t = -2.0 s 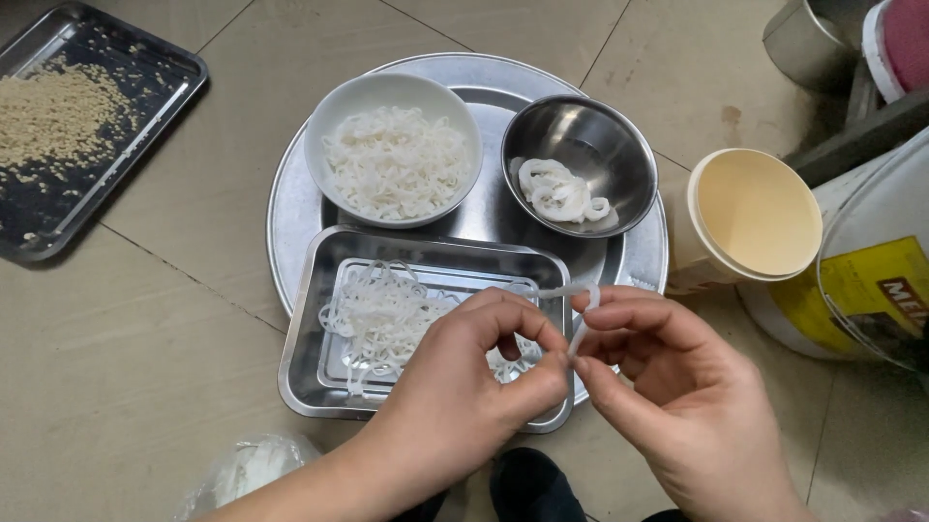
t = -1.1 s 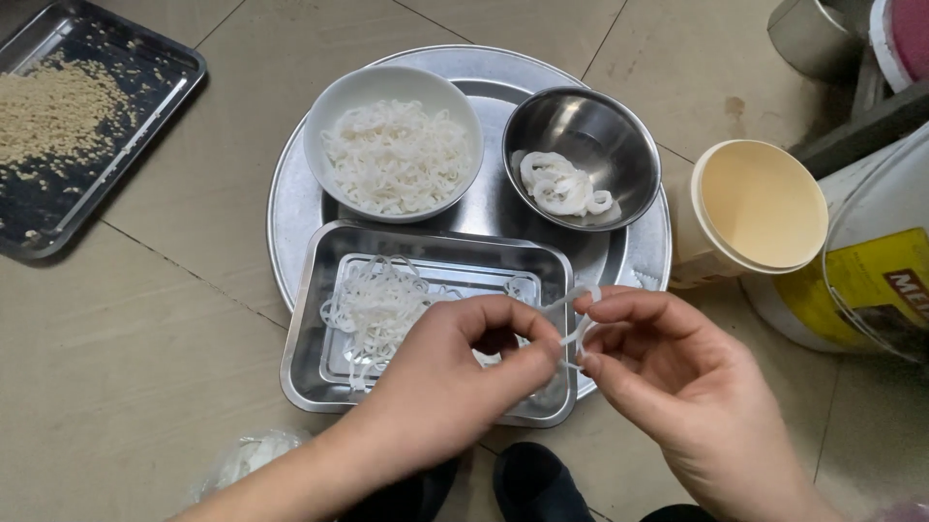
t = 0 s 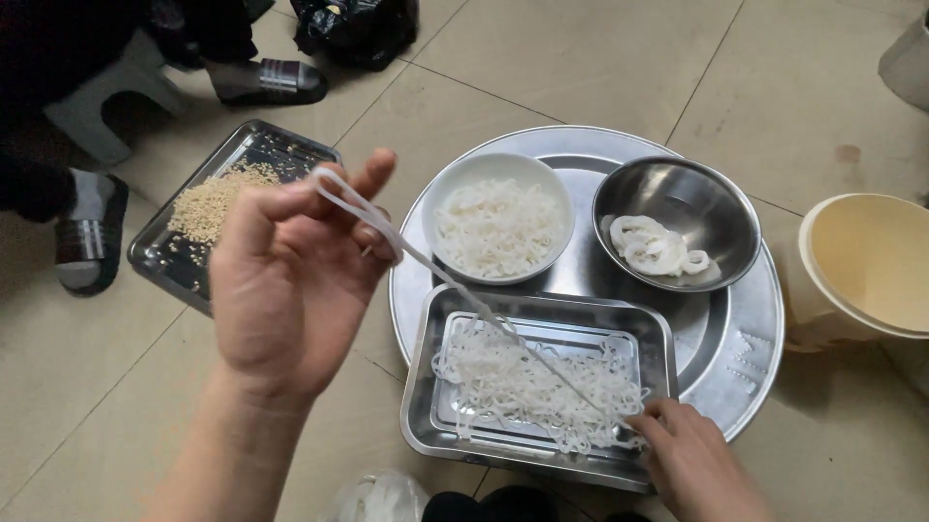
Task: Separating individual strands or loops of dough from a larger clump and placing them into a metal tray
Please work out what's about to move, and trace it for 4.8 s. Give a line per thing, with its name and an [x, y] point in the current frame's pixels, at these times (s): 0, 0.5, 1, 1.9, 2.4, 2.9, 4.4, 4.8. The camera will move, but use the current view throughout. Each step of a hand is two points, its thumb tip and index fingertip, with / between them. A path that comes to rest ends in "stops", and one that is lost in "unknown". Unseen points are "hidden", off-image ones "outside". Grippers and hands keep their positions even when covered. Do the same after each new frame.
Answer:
thin white dough strand: [406, 249] [556, 356] [590, 371] hidden hidden hidden hidden hidden
left hand: [293, 188]/[333, 187] [531, 345]/[549, 345] [576, 384]/[584, 390] [543, 386]/[559, 380] unknown
right hand: [657, 465]/[633, 428] [617, 398]/[596, 374] [600, 400]/[597, 397] unknown

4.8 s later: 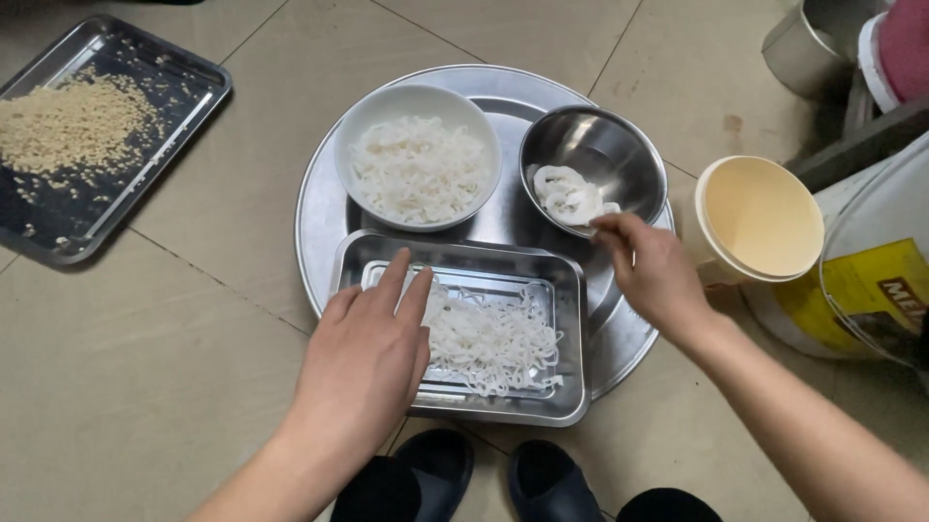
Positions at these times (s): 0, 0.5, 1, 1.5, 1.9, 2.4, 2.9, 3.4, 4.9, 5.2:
wide white dough strip: [575, 200] [560, 192] [620, 143] [772, 29] [697, 217] [609, 327] [603, 314] [593, 320] [177, 156] [313, 204]
left hand: [421, 335]/[417, 269] [442, 344]/[442, 274] [442, 352]/[449, 275] [500, 323]/[506, 253] [563, 305]/[561, 242] [548, 346]/[567, 331] [547, 361]/[552, 337] [543, 357]/[550, 348] [120, 148]/[166, 120] [258, 199]/[316, 174]
right hand: [605, 240]/[598, 226] [569, 213]/[551, 197] [632, 128]/[628, 110] outside [616, 243]/[601, 205] [587, 370]/[565, 297] [578, 371]/[578, 351] [588, 357]/[589, 363] [760, 265]/[744, 262] [634, 291]/[601, 257]

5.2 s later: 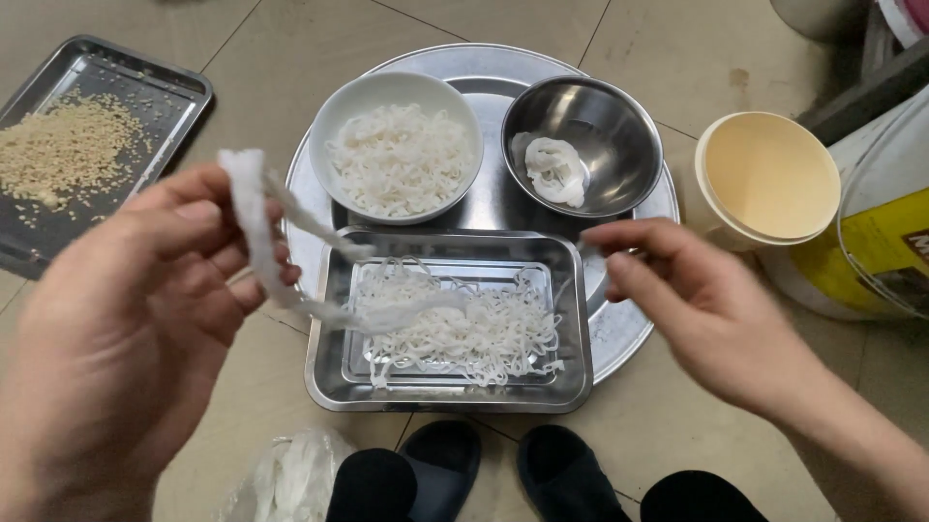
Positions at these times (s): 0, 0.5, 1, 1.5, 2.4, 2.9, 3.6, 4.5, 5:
wide white dough strip: [254, 218] [418, 287] [484, 310] [471, 307] [89, 179] [237, 221] [423, 275] [296, 158] [276, 112]
left hand: [196, 218]/[264, 184] [376, 282]/[419, 253] [470, 326]/[483, 306] [436, 304]/[459, 296] outside unknown
right hand: [621, 274]/[586, 240] [540, 320]/[572, 311] [520, 326]/[507, 322] [556, 317]/[548, 318] [578, 331]/[588, 330] [583, 328]/[591, 324] [505, 356]/[498, 337] [533, 356]/[544, 351] [551, 370]/[554, 338]

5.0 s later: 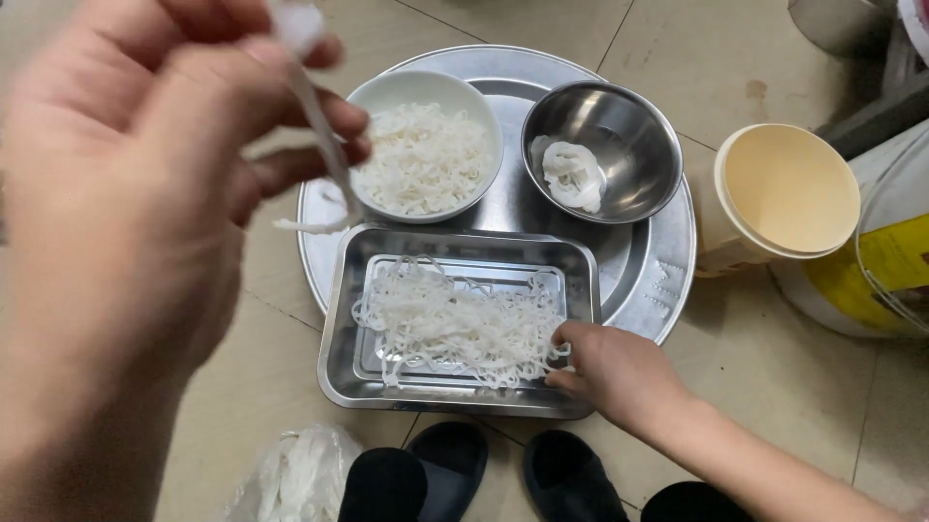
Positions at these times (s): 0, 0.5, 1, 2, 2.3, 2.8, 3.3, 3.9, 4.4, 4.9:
wide white dough strip: [316, 116] [497, 292] [509, 285] [59, 186] [375, 208] [483, 272] [490, 283] [266, 204] [113, 224] [410, 231]
left hand: [280, 67]/[304, 30] [477, 244]/[505, 249] [488, 263]/[520, 275] [122, 114]/[88, 99] [411, 235]/[378, 177] [538, 332]/[490, 257] [533, 338]/[506, 268] [180, 193]/[198, 125] outside [431, 285]/[435, 223]
right hand: [558, 380]/[561, 348] [553, 293]/[538, 285] [555, 289]/[537, 294] [574, 322]/[579, 324] [570, 305]/[555, 312] [563, 328]/[547, 318] [565, 335]/[552, 332] [616, 316]/[621, 316] [620, 317]/[631, 321] [574, 329]/[564, 285]

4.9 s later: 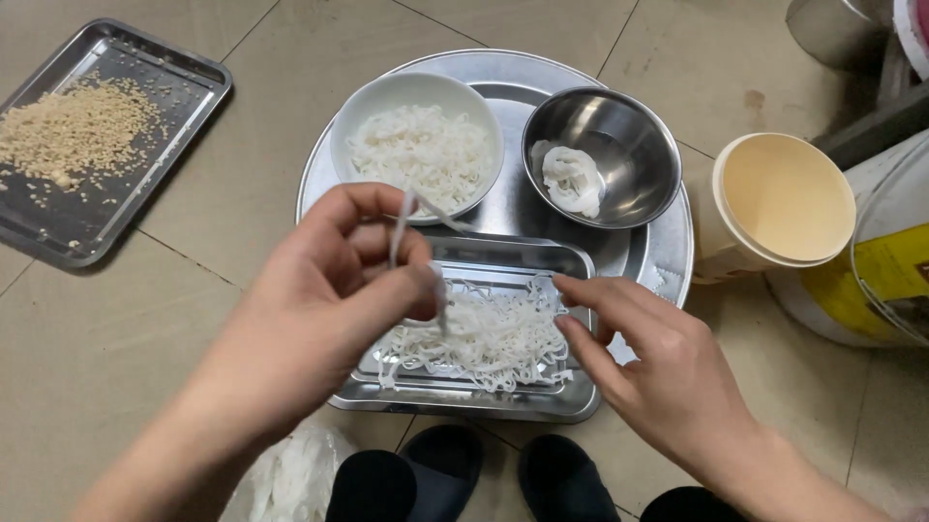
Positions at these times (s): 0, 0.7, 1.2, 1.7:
wide white dough strip: [405, 232] [473, 263] [456, 254] [169, 122]
left hand: [425, 287]/[429, 224] [486, 315]/[487, 248] [464, 299]/[468, 239] [127, 124]/[148, 19]
right hand: [568, 330]/[559, 287] [531, 355]/[523, 290] [562, 348]/[557, 327] [551, 367]/[550, 355]

